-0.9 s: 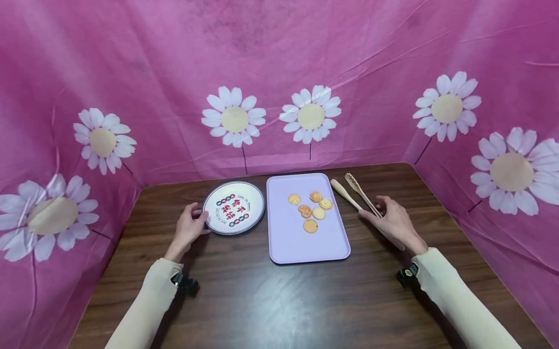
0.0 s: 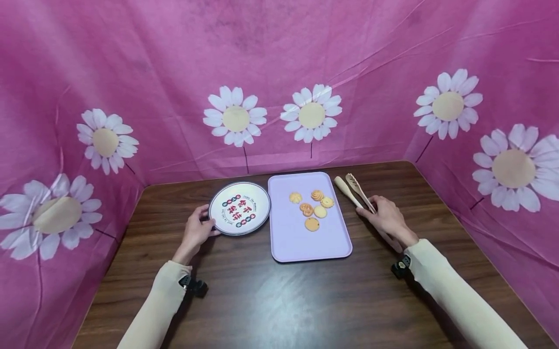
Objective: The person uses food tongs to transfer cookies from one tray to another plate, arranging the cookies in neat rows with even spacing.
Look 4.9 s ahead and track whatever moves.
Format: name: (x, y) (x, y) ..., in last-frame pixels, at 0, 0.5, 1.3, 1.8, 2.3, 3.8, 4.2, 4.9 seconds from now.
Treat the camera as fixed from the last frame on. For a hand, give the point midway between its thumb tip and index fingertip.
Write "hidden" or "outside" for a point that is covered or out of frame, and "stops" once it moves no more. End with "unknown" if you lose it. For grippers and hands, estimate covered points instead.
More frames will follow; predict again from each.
wooden food tongs: (368, 208) (366, 201) (339, 219) (338, 229) (337, 230) (303, 200) (280, 194) (254, 199)
golden round cookie: (312, 225) (312, 225) (312, 225) (312, 225) (311, 223) (281, 195) (257, 192) (231, 200)
right hand: (370, 207) (376, 203) (356, 227) (354, 235) (354, 237) (320, 205) (293, 198) (265, 202)

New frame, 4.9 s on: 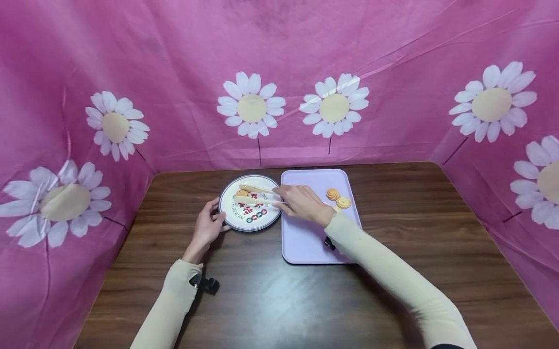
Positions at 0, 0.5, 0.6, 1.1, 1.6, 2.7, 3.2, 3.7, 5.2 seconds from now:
wooden food tongs: (267, 197) (263, 197) (264, 197) (266, 191) (292, 186) (338, 196) (339, 200) (339, 200) (317, 191)
pale yellow round cookie: (311, 196) (311, 196) (311, 196) (311, 196) (311, 196) (311, 196) (311, 196) (311, 195) (290, 187)
right hand: (278, 200) (273, 198) (273, 198) (280, 193) (313, 192) (356, 202) (358, 207) (357, 208) (335, 200)

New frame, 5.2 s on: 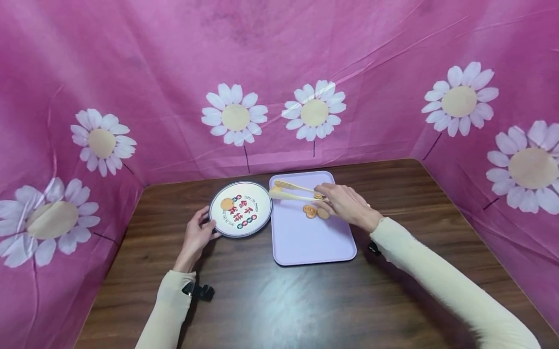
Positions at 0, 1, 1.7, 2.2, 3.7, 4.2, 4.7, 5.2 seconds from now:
wooden food tongs: (302, 193) (273, 199) (267, 201) (267, 201) (327, 206) (332, 216) (332, 220) (331, 223)
pale yellow round cookie: (277, 190) (247, 198) (240, 200) stops
right hand: (320, 200) (287, 204) (281, 205) (282, 205) (345, 215) (352, 224) (352, 229) (351, 232)

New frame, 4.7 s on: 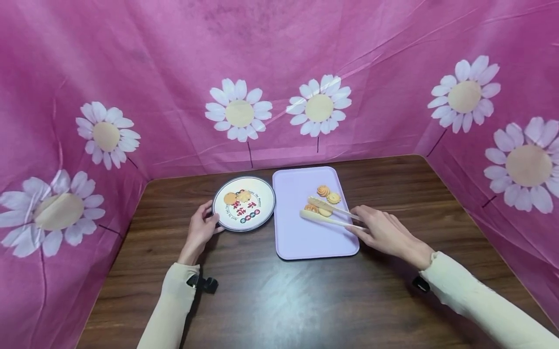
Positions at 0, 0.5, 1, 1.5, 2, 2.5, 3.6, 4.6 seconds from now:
wooden food tongs: (336, 215) (336, 218) (339, 216) (336, 213) (337, 210) (335, 207) (298, 191) (287, 193)
browned swirl cookie: (312, 208) (309, 211) (310, 208) (308, 205) (309, 202) (307, 199) (270, 186) (260, 191)
right hand: (356, 225) (355, 228) (359, 225) (355, 223) (356, 222) (357, 219) (315, 198) (301, 197)

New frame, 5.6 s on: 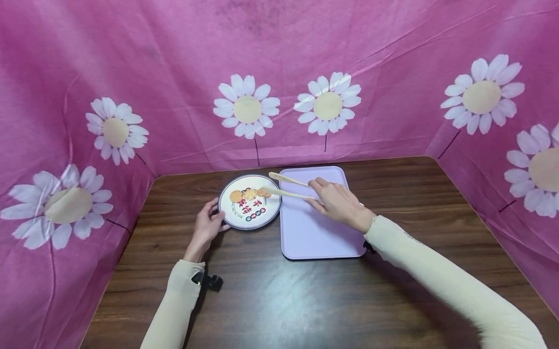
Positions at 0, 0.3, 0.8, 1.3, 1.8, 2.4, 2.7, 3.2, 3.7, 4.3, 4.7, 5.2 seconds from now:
wooden food tongs: (297, 189) (316, 181) (343, 187) (354, 195) (358, 198) (358, 198) (357, 197) (336, 188) (306, 187) (280, 202) (267, 209) (262, 208)
orange swirl cookie: (330, 191) (330, 191) (330, 191) (330, 191) (330, 191) (331, 188) (329, 187) (308, 179) (279, 178) (254, 197) (243, 205) (237, 206)
right hand: (314, 194) (334, 189) (361, 197) (372, 204) (376, 208) (378, 208) (377, 208) (355, 200) (324, 196) (299, 211) (285, 215) (278, 214)

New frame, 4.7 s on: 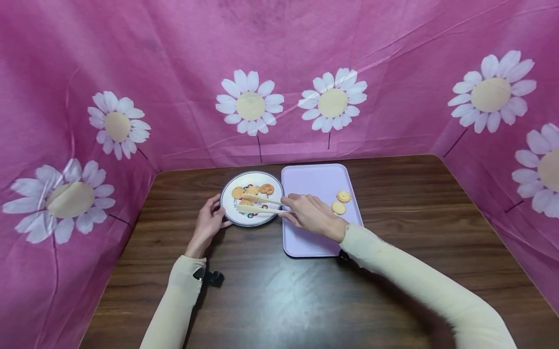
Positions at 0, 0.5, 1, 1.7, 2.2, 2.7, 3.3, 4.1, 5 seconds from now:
wooden food tongs: (270, 207) (264, 206) (264, 207) (278, 195) (318, 190) (344, 206) (361, 213) (368, 218) (359, 213)
right hand: (288, 213) (281, 212) (280, 214) (297, 203) (336, 199) (363, 216) (383, 224) (391, 234) (384, 229)

